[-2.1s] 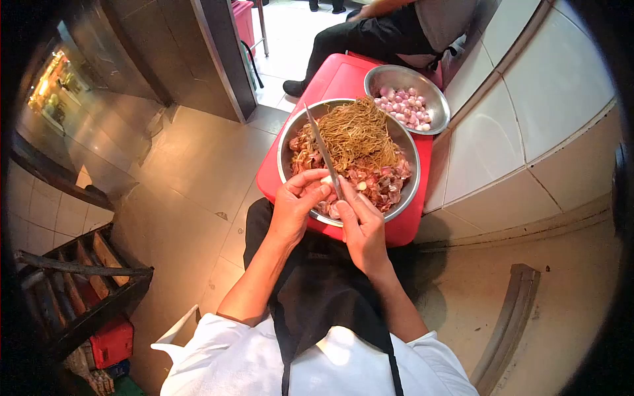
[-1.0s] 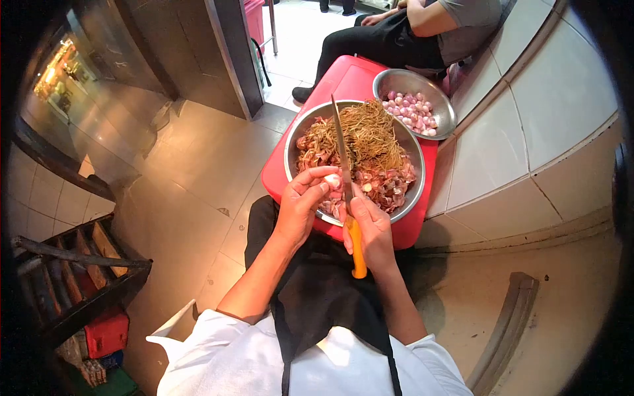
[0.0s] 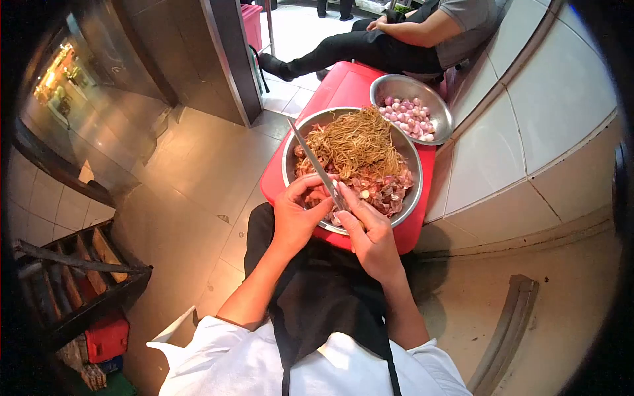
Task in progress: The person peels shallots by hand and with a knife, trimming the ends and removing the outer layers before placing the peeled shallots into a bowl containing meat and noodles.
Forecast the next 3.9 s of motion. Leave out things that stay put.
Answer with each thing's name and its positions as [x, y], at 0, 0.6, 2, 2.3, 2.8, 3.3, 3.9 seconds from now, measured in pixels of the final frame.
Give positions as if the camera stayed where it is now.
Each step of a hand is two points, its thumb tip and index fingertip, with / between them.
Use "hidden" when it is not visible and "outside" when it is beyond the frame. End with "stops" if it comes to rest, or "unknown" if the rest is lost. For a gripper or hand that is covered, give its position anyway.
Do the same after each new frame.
knife with orange handle: [335, 194] [359, 195] [350, 196] [357, 193] [336, 193] [348, 197] [341, 197]
right hand: [342, 217]/[345, 184] [366, 201]/[353, 188] [355, 202]/[348, 184] [361, 200]/[356, 181] [341, 214]/[344, 191] [354, 204]/[344, 187] [347, 209]/[345, 185]

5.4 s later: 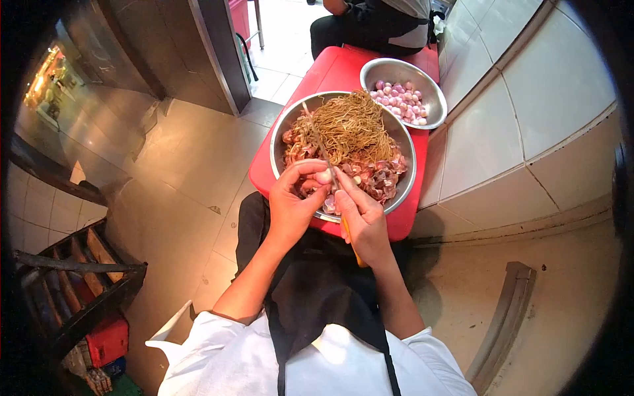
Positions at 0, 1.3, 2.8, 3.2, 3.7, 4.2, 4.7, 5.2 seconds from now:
knife with orange handle: [337, 186] [346, 180] [324, 185] [329, 180] [348, 181] [333, 180] [365, 190] [377, 190]
small pale pink shallot: [324, 175] [319, 168] [322, 172] [323, 178] [324, 175] [325, 177] [372, 124] hidden
left hand: [325, 186]/[322, 163] [319, 174]/[316, 159] [316, 179]/[317, 161] [322, 186]/[319, 169] [320, 180]/[322, 163] [322, 184]/[321, 165] [374, 130]/[368, 111] [364, 68]/[357, 61]
right hand: [339, 198]/[338, 174] [350, 191]/[352, 169] [334, 207]/[339, 172] [338, 201]/[338, 171] [352, 195]/[351, 172] [341, 204]/[342, 174] [368, 184]/[362, 175] [381, 181]/[376, 169]

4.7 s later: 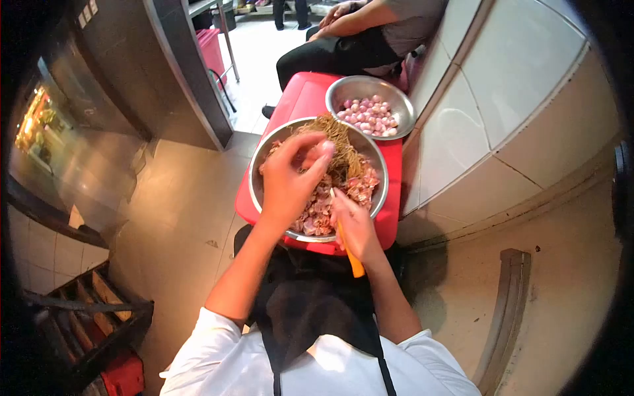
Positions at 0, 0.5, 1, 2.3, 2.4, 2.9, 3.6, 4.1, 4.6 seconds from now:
knife with orange handle: [337, 208] [347, 207] [349, 188] [294, 205] [294, 203] [292, 198] [329, 192] [331, 193] [314, 196]
pink shallot with reddish skin: hidden hidden hidden [266, 177] [266, 177] [271, 180] [293, 175] [300, 180] [295, 185]
left hand: [328, 154]/[321, 138] [313, 98]/[308, 92] [276, 195]/[271, 185] [267, 175]/[265, 171] [267, 175]/[266, 172] [276, 183]/[272, 176] [295, 180]/[291, 166] [297, 182]/[295, 171] [296, 183]/[295, 171]
right hand: [337, 202]/[333, 195] [348, 198]/[345, 187] [357, 188]/[346, 181] [293, 201]/[284, 195] [292, 201]/[283, 195] [293, 190]/[282, 194] [334, 186]/[326, 208] [337, 192]/[323, 196] [321, 210]/[318, 194]

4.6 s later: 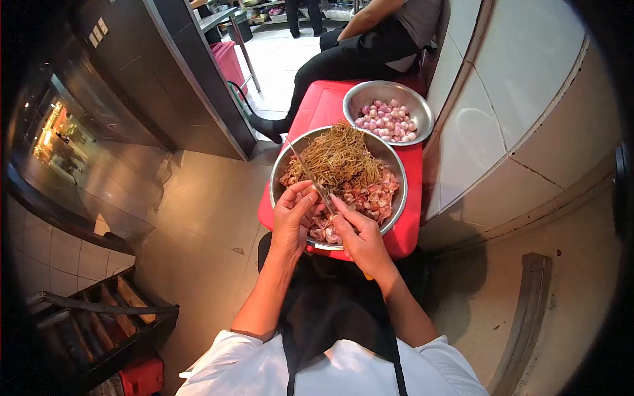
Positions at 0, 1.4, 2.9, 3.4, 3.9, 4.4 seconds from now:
knife with orange handle: [330, 206] [331, 218] [341, 207] [350, 203] [343, 207] [339, 206]
pink shallot with reddish skin: [311, 195] [317, 208] [311, 205] [318, 195] stops
left hand: [312, 193]/[311, 182] [319, 212]/[315, 199] [302, 203]/[308, 190] [310, 196]/[313, 184] [307, 195]/[310, 183] [318, 199]/[318, 187]
right hand: [336, 220]/[334, 203] [332, 220]/[325, 204] [357, 201]/[337, 211] [352, 202]/[350, 185] [336, 212]/[345, 189] [341, 209]/[337, 199]

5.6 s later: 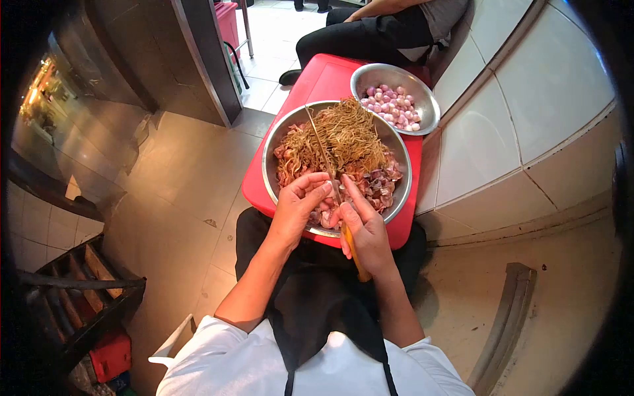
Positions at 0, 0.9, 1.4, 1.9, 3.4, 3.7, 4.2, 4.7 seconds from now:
knife with orange handle: [339, 198] [338, 196] [330, 195] [340, 201] [348, 193] [351, 192] [335, 193] [357, 193]
left hand: [327, 186]/[331, 175] [327, 199]/[326, 177] [326, 196]/[323, 172] [330, 197]/[326, 172] [319, 191]/[322, 172] [314, 185]/[322, 167] [327, 189]/[326, 172] [323, 190]/[327, 172]
right hand: [345, 207]/[345, 182] [341, 212]/[340, 189] [339, 219]/[339, 189] [347, 215]/[341, 188] [354, 204]/[345, 183] [356, 203]/[350, 183] [342, 214]/[340, 187] [361, 201]/[355, 180]

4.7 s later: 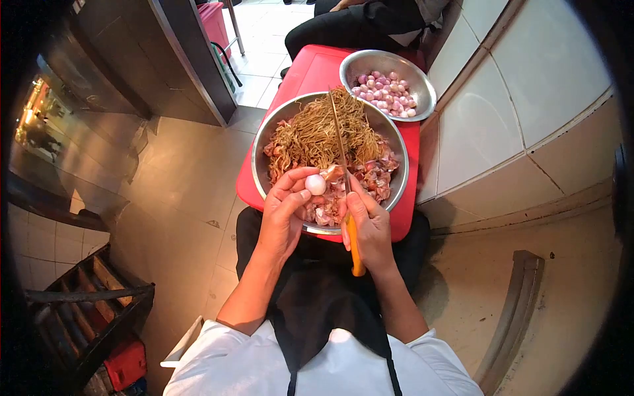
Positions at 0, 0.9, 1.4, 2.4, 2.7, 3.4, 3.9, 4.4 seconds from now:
knife with orange handle: [348, 188] [364, 206] [356, 217] [323, 185] [343, 192] [338, 193] [313, 200] [337, 194]
pink shallot with reddish skin: [315, 184] [301, 170] [299, 175] [314, 188] stops
left hand: [309, 189]/[314, 169] [300, 178]/[301, 159] [294, 177]/[298, 161] [314, 199]/[306, 176] [311, 193]/[307, 172] [311, 194]/[309, 177] [307, 195]/[302, 179] [304, 192]/[307, 178]
right hand: [351, 197]/[345, 174] [373, 206]/[359, 208] [352, 201]/[357, 171] [331, 211]/[332, 183] [340, 210]/[338, 183] [336, 214]/[335, 190] [328, 228]/[325, 190] [341, 218]/[340, 188]

